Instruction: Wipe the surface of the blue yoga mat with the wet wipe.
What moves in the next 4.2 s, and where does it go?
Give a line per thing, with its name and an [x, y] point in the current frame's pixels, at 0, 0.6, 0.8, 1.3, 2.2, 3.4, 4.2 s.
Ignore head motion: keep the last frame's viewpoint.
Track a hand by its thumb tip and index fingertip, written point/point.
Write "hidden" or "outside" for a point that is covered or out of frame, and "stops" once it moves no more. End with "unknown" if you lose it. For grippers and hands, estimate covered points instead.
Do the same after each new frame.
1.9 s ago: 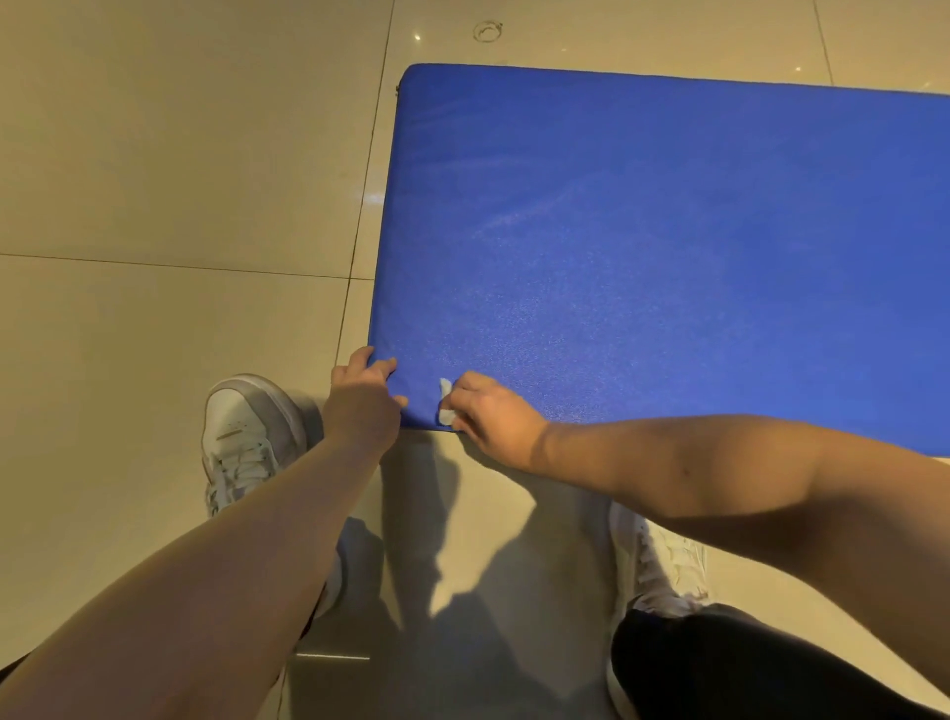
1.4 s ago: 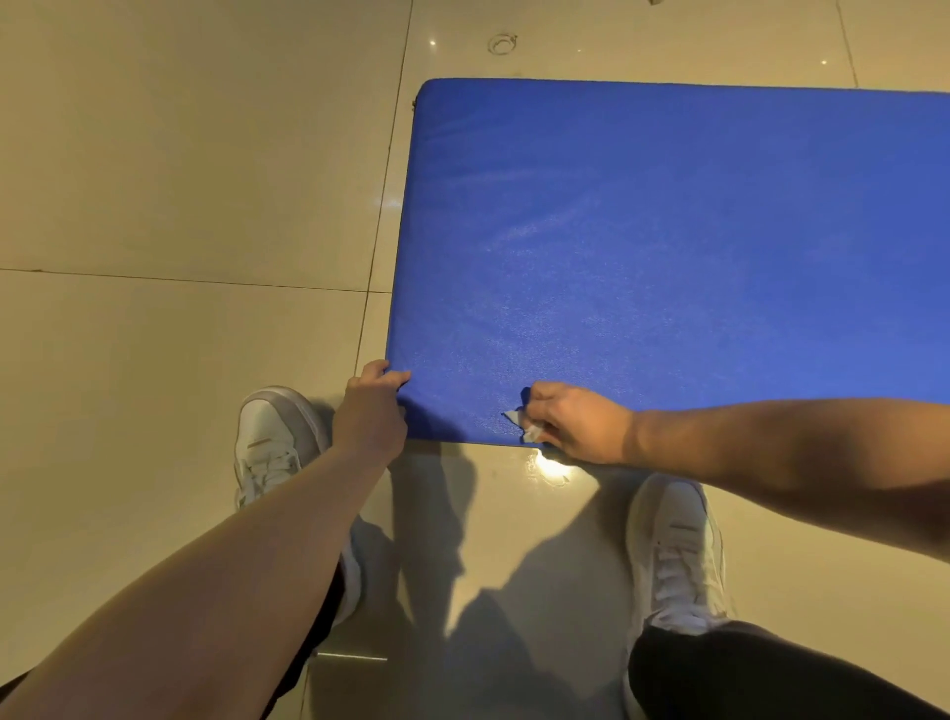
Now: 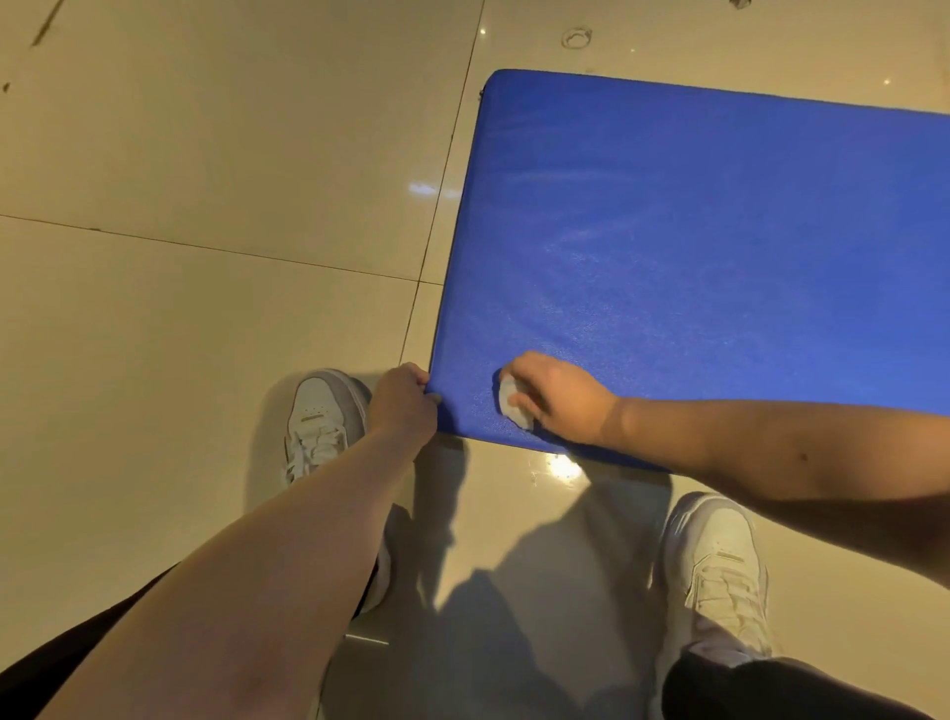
white wet wipe: [512, 401] [483, 436] [460, 409] [444, 458] [433, 400] [515, 265] [488, 262]
left hand: [428, 391]/[429, 384] [431, 390]/[425, 379] [431, 394]/[425, 381] [421, 395]/[424, 386] [406, 390]/[423, 380] [463, 338]/[446, 316] [458, 288]/[448, 276]
right hand: [518, 396]/[508, 392] [494, 443]/[482, 438] [472, 402]/[460, 405] [451, 455]/[447, 464] [455, 425]/[452, 432] [528, 287]/[518, 292] [493, 283]/[482, 289]

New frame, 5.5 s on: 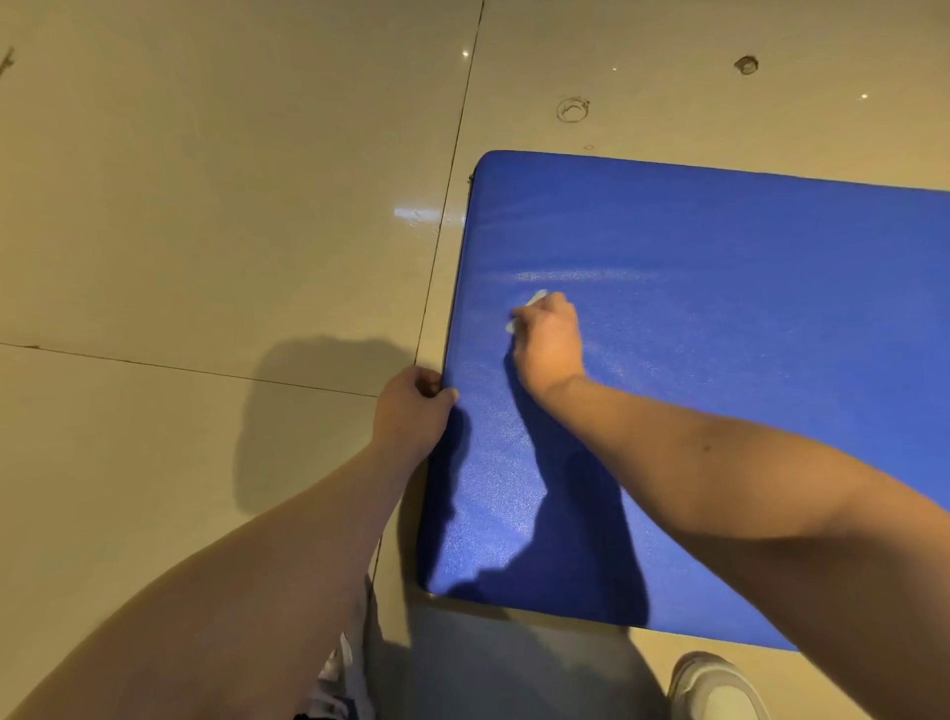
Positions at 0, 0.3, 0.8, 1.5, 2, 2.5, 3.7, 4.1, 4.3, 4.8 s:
white wet wipe: [527, 307] [473, 309] [450, 302] [473, 243] [453, 241] [461, 202] [465, 207] [453, 312] [446, 326] [438, 426]
left hand: [451, 392]/[440, 386] [453, 371]/[438, 372] [455, 344]/[441, 346] [466, 291]/[448, 291] [467, 274]/[459, 268] [475, 268]/[459, 270] [470, 271]/[462, 272] [444, 357]/[446, 359] [434, 406]/[435, 413] [424, 494]/[424, 494]
right hand: [531, 338]/[519, 337] [488, 336]/[473, 334] [472, 323]/[460, 324] [483, 253]/[481, 259] [471, 241]/[462, 241] [478, 205]/[474, 216] [495, 213]/[485, 226] [479, 328]/[461, 331] [470, 329]/[463, 342] [450, 424]/[430, 428]

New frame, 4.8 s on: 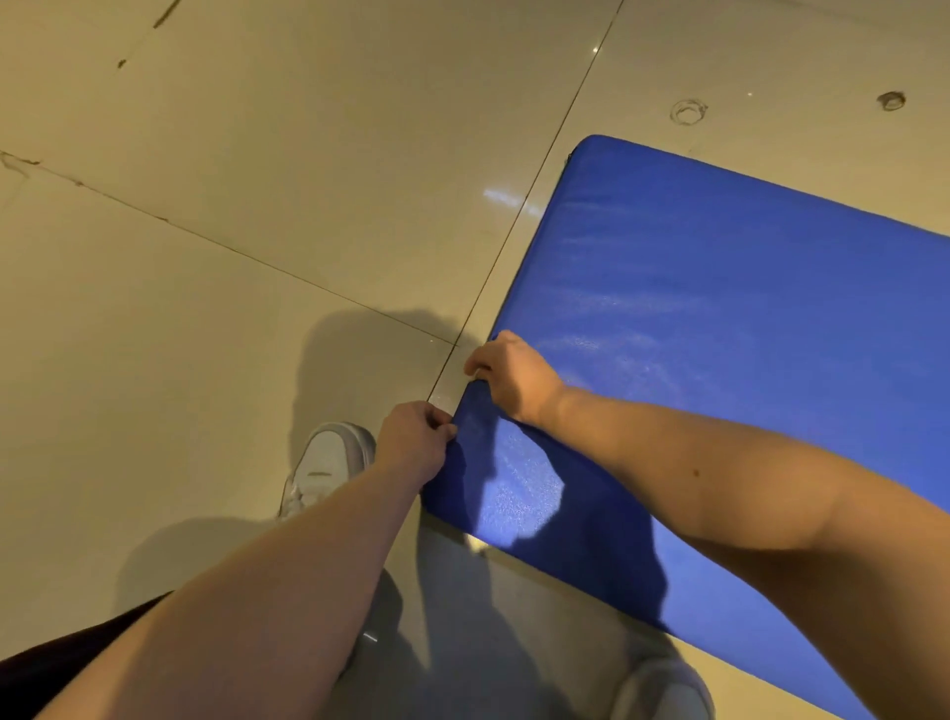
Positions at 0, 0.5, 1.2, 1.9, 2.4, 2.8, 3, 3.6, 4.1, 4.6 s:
blue yoga mat: [720, 379] [720, 379] [720, 379] [720, 379] [720, 379] [720, 379] [720, 379] [720, 379] [720, 379] [931, 449]
white wet wipe: [479, 371] [446, 454] [474, 556] outside outside outside outside outside outside outside
left hand: [450, 426]/[450, 426] [423, 475]/[427, 473] [429, 511]/[441, 499] outside outside outside outside outside outside outside
right hand: [490, 372]/[471, 372] [458, 456]/[439, 450] [489, 559]/[468, 562] outside outside outside outside outside outside outside

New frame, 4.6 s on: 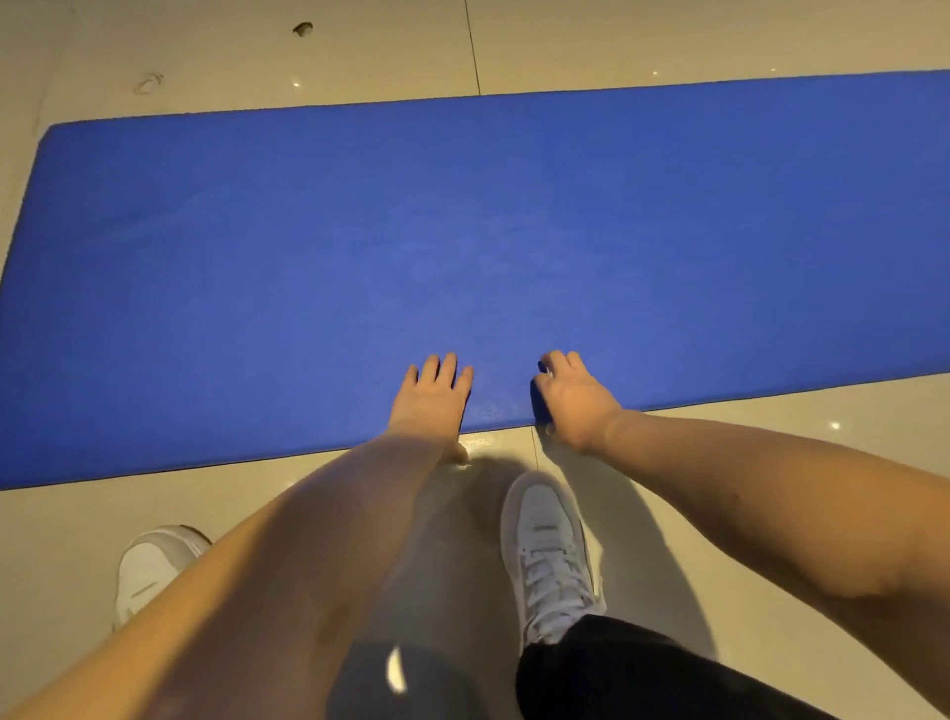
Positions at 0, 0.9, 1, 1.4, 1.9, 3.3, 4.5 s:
blue yoga mat: [482, 260] [517, 226] [525, 209] [490, 163] [404, 156] [428, 137] [413, 64]
left hand: [464, 453]/[462, 367] [449, 367]/[459, 341] [450, 343]/[455, 317] [350, 236]/[346, 193] outside outside outside
right hand: [554, 422]/[548, 391] [596, 357]/[578, 322] [602, 320]/[585, 291] [611, 205]/[601, 214] outside outside outside

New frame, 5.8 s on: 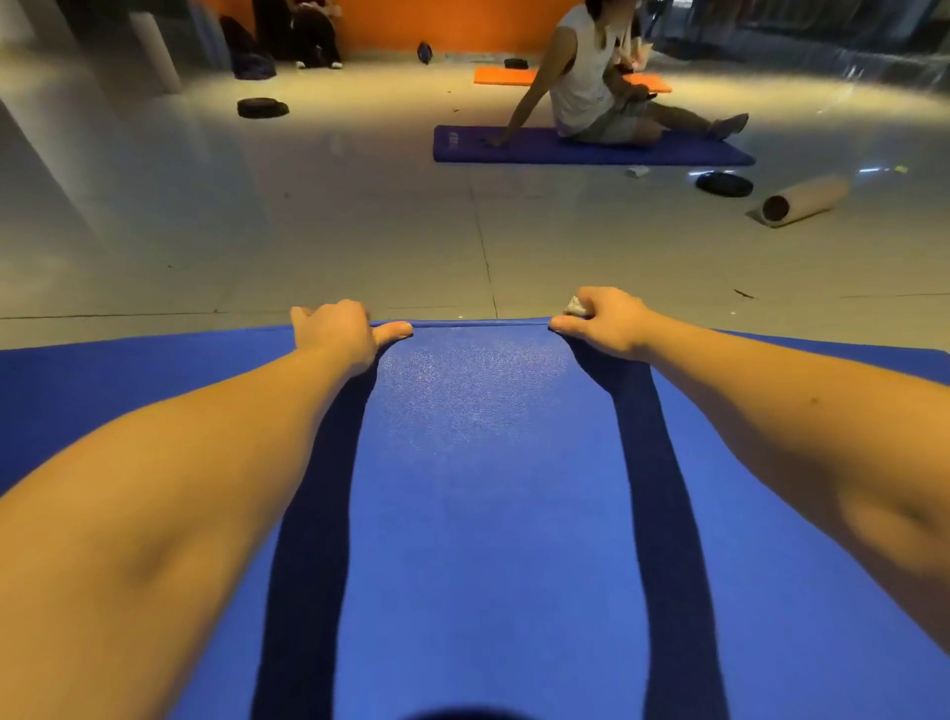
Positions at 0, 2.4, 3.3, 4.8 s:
blue yoga mat: [482, 520] outside stops
white wet wipe: [577, 307] outside outside outside
left hand: [414, 321]/[356, 347] outside outside outside
right hand: [551, 323]/[583, 327] outside outside outside

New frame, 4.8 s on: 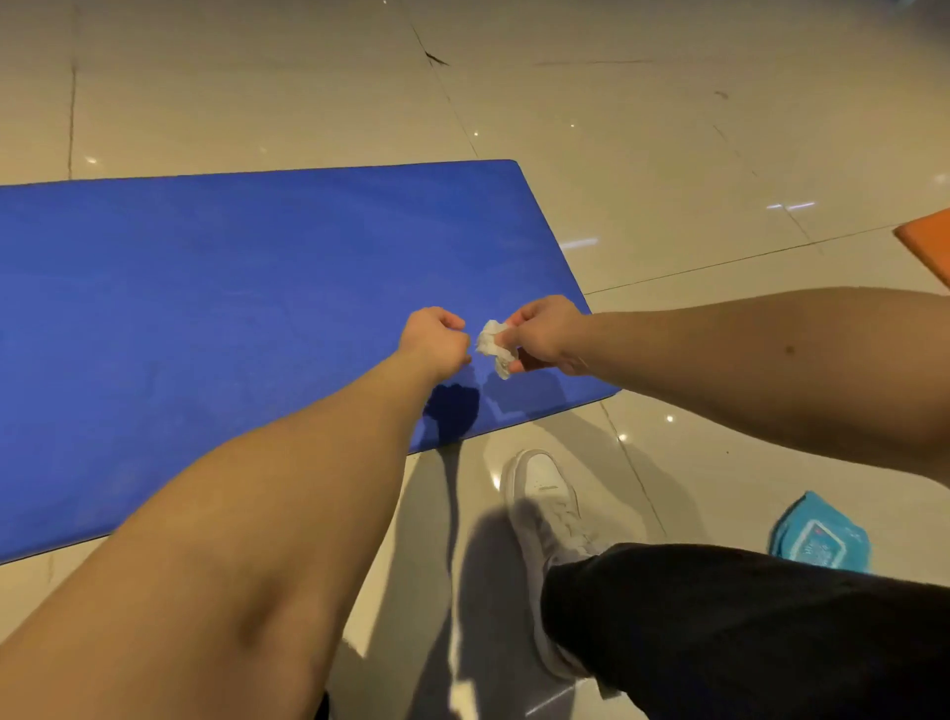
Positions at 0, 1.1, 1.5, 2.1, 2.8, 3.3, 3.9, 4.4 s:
white wet wipe: [496, 346] [597, 359] [584, 363] [591, 364] [589, 357] [575, 348] [512, 367] [583, 330]
left hand: [460, 344]/[460, 333] [482, 404]/[516, 356] [504, 402]/[512, 355] [518, 409]/[518, 352] [520, 401]/[520, 352] [492, 392]/[467, 332] stops
right hand: [500, 345]/[505, 338] [596, 365]/[604, 373] [580, 378]/[583, 371] [595, 370]/[590, 372] [593, 368]/[590, 363] [574, 363]/[579, 363] [522, 372]/[516, 361] [585, 338]/[584, 338]

